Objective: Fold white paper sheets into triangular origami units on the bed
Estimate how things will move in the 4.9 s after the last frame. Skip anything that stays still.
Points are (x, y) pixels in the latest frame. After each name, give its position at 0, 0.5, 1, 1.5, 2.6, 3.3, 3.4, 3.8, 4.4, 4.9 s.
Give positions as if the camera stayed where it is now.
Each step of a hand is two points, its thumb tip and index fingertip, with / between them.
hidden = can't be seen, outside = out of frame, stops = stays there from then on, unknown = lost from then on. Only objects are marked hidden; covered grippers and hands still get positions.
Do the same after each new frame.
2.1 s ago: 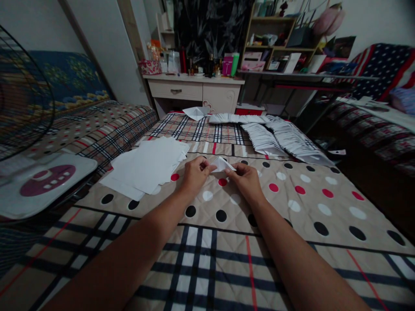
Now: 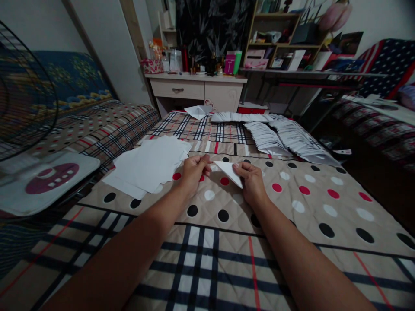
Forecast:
folded white origami piece: (229, 171) (228, 170) (226, 170) (214, 176) (226, 171) (218, 168) (218, 169) (219, 175) (223, 166) (221, 170)
left hand: (211, 154)/(209, 165) (228, 172)/(226, 158) (224, 173)/(227, 159) (214, 176)/(219, 174) (230, 184)/(223, 176) (224, 169)/(216, 160) (224, 169)/(218, 163) (223, 163)/(220, 163) (220, 165)/(214, 178) (224, 166)/(217, 174)
right hand: (232, 165)/(236, 172) (231, 165)/(231, 171) (230, 165)/(231, 175) (215, 173)/(220, 174) (230, 171)/(229, 178) (221, 168)/(223, 176) (221, 169)/(224, 171) (222, 172)/(227, 168) (225, 167)/(230, 166) (225, 167)/(231, 172)

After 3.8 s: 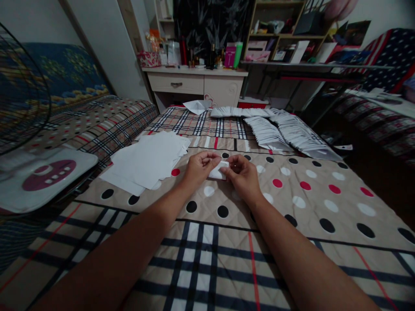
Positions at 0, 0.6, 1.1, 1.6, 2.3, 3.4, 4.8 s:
folded white origami piece: (219, 170) (223, 161) (221, 165) (214, 174) (200, 178) (223, 158) (221, 166)
left hand: (223, 159)/(219, 159) (219, 161)/(213, 174) (224, 162)/(217, 170) (215, 154)/(207, 170) (204, 143)/(197, 162) (222, 163)/(219, 156) (218, 164)/(220, 163)
right hand: (222, 167)/(227, 163) (225, 163)/(230, 162) (225, 162)/(231, 168) (214, 173)/(223, 186) (208, 187)/(220, 202) (221, 164)/(224, 174) (225, 165)/(222, 163)

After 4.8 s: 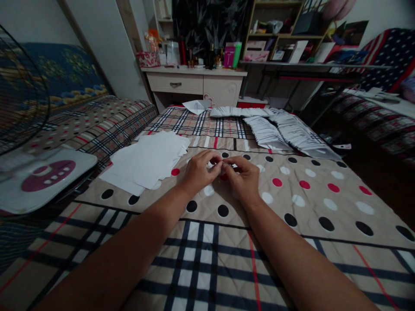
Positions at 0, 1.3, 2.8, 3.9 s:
left hand: (218, 163)/(220, 163) (217, 173)/(218, 171) (219, 170)/(216, 168) (219, 166)/(220, 171)
right hand: (225, 164)/(221, 163) (243, 167)/(235, 161) (224, 170)/(231, 155) (227, 167)/(225, 165)

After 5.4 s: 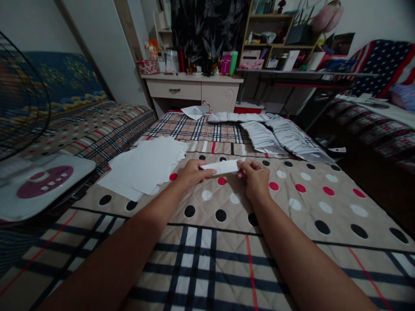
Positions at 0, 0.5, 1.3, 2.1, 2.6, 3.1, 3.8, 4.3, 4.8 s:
folded white origami piece: (222, 168) (207, 159) (222, 169) (263, 152) (267, 150) (273, 151) stops
white paper sheet: (146, 164) (146, 164) (146, 164) (146, 164) (146, 164) (146, 164) (146, 164) (145, 162) (157, 158)
left hand: (217, 172)/(213, 172) (218, 162)/(213, 170) (214, 165)/(215, 162) (221, 177)/(225, 172) (221, 177)/(225, 175) (220, 177)/(225, 176) (182, 159)/(173, 144) (176, 160)/(169, 151) (155, 145)/(155, 145)
right hand: (238, 160)/(240, 168) (223, 168)/(227, 173) (231, 166)/(230, 164) (267, 157)/(269, 150) (266, 156)/(269, 149) (255, 157)/(261, 149) (241, 167)/(248, 159) stops

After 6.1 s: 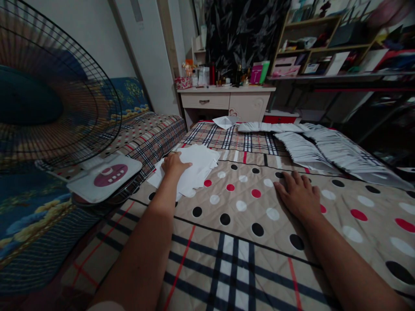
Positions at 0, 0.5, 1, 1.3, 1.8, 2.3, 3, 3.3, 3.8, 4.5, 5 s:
white paper sheet: (191, 166) (191, 166) (191, 166) (191, 166) (195, 163) (231, 154) (266, 178) (266, 179) (260, 161) (258, 168) (252, 170)
left hand: (191, 164)/(181, 153) (190, 163)/(181, 151) (190, 163)/(179, 152) (190, 163)/(177, 153) (182, 155)/(179, 153) (210, 148)/(209, 152) (235, 166)/(231, 161) (236, 169)/(240, 160) (235, 165)/(226, 175) (238, 170)/(231, 171) (239, 176)/(237, 173)
right hand: (277, 180)/(284, 173) (277, 181)/(284, 173) (277, 181)/(284, 173) (277, 180)/(284, 173) (277, 181)/(284, 173) (281, 174)/(275, 173) (276, 175)/(273, 172) (275, 175)/(271, 173) (283, 174)/(280, 170) (271, 177)/(272, 176) (268, 178)/(264, 183)

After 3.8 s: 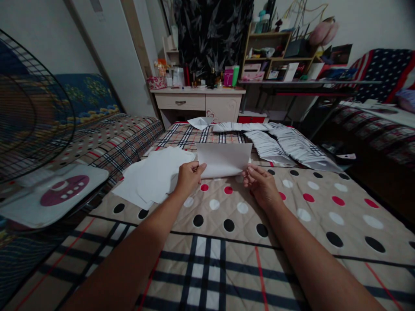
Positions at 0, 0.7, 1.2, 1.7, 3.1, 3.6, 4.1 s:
white paper sheet: (224, 160) (223, 166) (219, 168) (223, 168) (232, 178) stops
left hand: (206, 165)/(199, 175) (210, 170)/(205, 171) (212, 175)/(210, 172) (218, 178)/(213, 180) (214, 171)/(212, 170) (212, 168)/(208, 169) (211, 168)/(208, 166)
right hand: (248, 169)/(247, 167) (239, 174)/(240, 173) (237, 175)/(234, 180) (238, 172)/(237, 174) (251, 168)/(252, 170) (249, 169)/(253, 173) (251, 168)/(255, 173)

